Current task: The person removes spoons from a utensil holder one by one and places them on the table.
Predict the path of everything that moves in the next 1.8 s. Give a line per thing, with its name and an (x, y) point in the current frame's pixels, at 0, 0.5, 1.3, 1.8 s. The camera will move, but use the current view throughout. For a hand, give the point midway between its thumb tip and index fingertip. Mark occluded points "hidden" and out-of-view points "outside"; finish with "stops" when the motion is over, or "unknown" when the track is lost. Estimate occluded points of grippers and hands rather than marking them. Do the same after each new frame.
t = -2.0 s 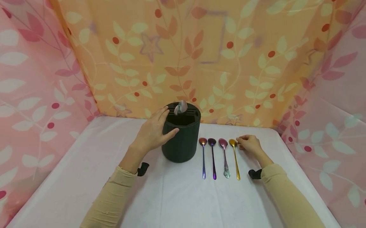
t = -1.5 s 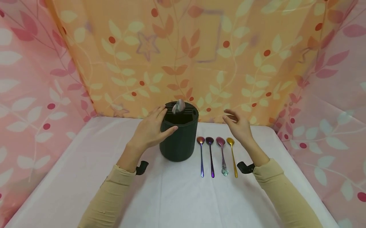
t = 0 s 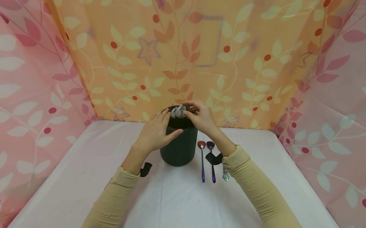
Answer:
silver spoon with black patterned handle: (182, 111) (182, 113) (195, 107) (211, 102)
right hand: (182, 108) (183, 108) (207, 92) (236, 83)

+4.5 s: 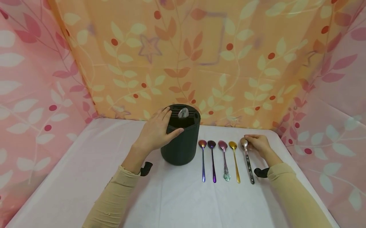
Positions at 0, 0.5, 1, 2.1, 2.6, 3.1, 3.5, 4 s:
right hand: (245, 137) (245, 139) (249, 140) (230, 120) (209, 116) (191, 113) (185, 112) (180, 112)

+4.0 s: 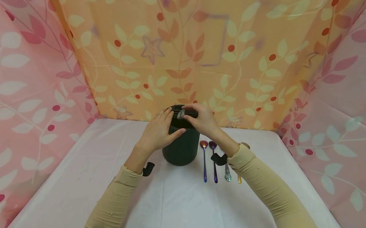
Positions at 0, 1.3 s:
right hand: (182, 112) (196, 107)

